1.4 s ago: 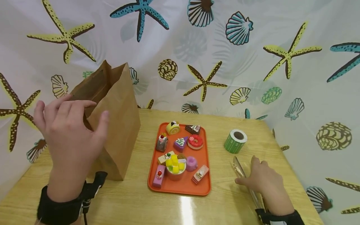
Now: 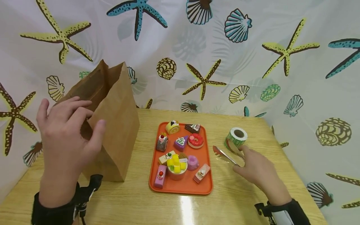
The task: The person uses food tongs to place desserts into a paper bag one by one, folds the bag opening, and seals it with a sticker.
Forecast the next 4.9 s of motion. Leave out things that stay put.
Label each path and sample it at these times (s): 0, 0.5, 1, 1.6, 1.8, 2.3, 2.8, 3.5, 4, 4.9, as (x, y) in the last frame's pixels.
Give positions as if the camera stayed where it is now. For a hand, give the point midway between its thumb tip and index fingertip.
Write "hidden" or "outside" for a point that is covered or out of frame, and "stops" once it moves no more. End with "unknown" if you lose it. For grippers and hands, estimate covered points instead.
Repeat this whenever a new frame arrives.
brown paper bag: (105, 122) (103, 121) (100, 120) (100, 120) (100, 120) (96, 121) (91, 123) (88, 124) (91, 124) (83, 125)
metal food tongs: (237, 161) (216, 152) (207, 146) (208, 141) (210, 138) (201, 125) (190, 121) (178, 117) (163, 110) (125, 96)
red frosted toy donut: (196, 141) (196, 141) (196, 141) (198, 136) (197, 131) (188, 115) (178, 110) (167, 104) (154, 95) (113, 78)
right hand: (234, 156) (216, 150) (209, 147) (209, 142) (211, 138) (204, 125) (196, 120) (186, 115) (177, 109) (146, 97)

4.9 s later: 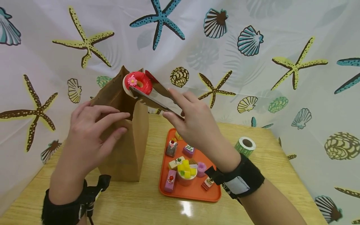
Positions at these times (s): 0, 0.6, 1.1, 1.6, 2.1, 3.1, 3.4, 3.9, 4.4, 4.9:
metal food tongs: (164, 101) (150, 99) (152, 98) (179, 101) (203, 115) (215, 138) (215, 139) (216, 141) (217, 137) (216, 128)
red frosted toy donut: (138, 84) (123, 82) hidden hidden hidden hidden hidden hidden hidden hidden
chocolate toy cake slice: (202, 135) (202, 135) (202, 135) (202, 135) (202, 135) (202, 135) (202, 135) (202, 136) (205, 133) (203, 121)
left hand: (132, 122) (139, 126) (138, 125) unknown
right hand: (167, 102) (154, 100) (156, 100) (178, 100) (202, 112) (214, 137) (215, 139) (216, 139) (218, 137) (217, 128)

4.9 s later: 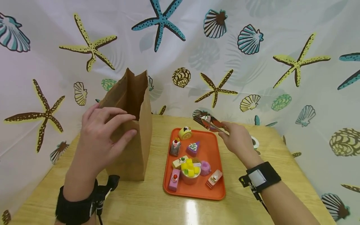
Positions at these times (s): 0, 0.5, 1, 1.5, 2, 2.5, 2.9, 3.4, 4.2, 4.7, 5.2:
brown paper bag: (128, 124) (126, 124) (126, 123) (126, 124) (125, 123) (124, 124) (124, 124) (124, 124) (122, 124) (120, 124) (118, 124)
metal food tongs: (218, 127) (211, 122) (203, 116) (194, 109) (185, 102) (176, 94) (166, 90) (158, 88) (164, 90) (177, 95) (195, 110)
chocolate toy cake slice: (204, 120) (195, 115) (186, 108) (177, 101) (167, 93) (156, 84) (145, 81) (134, 81) hidden hidden hidden
right hand: (219, 127) (212, 123) (204, 117) (197, 110) (189, 104) (182, 96) (174, 93) (166, 93) (167, 93) (179, 96) (194, 109)

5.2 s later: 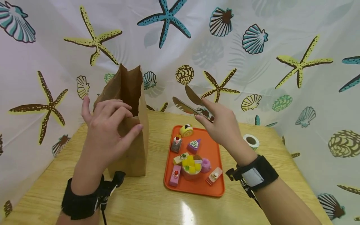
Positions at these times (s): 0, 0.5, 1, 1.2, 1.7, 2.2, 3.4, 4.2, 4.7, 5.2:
brown paper bag: (124, 119) (126, 119) (127, 119) (128, 119) (127, 120) (135, 122) (138, 123) stops
metal food tongs: (199, 108) (204, 113) (208, 121) (210, 123) (213, 128) (212, 133) (210, 145) (208, 144) (207, 145) (207, 140)
left hand: (140, 122) (141, 122) (141, 123) (141, 124) (139, 128) (138, 132) (148, 127) (148, 126) unknown
right hand: (198, 107) (204, 113) (209, 121) (211, 124) (214, 129) (213, 134) (209, 144) (208, 145) (206, 146) (208, 141)

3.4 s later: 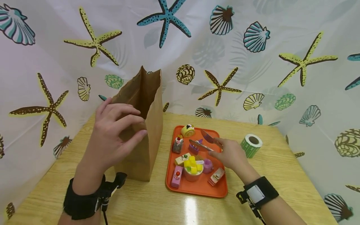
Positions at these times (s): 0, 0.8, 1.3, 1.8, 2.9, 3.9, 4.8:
metal food tongs: (212, 145) (210, 145) (208, 145) (209, 140) (211, 127) (211, 114) (198, 94)
purple toy cake wedge: (195, 146) (195, 146) (195, 146) (196, 141) (194, 127) (193, 113) (175, 91)
right hand: (210, 144) (209, 145) (207, 146) (209, 142) (211, 127) (213, 118) (199, 97)

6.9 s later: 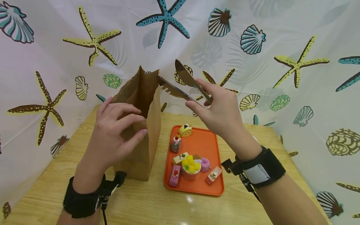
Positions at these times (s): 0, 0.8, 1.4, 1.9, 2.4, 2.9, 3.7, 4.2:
metal food tongs: (188, 89) (198, 99) (200, 106) (202, 110) (202, 114) (203, 119) (202, 124) (200, 126)
right hand: (191, 93) (199, 101) (201, 106) (203, 111) (202, 115) (204, 118) (202, 124) (200, 127)

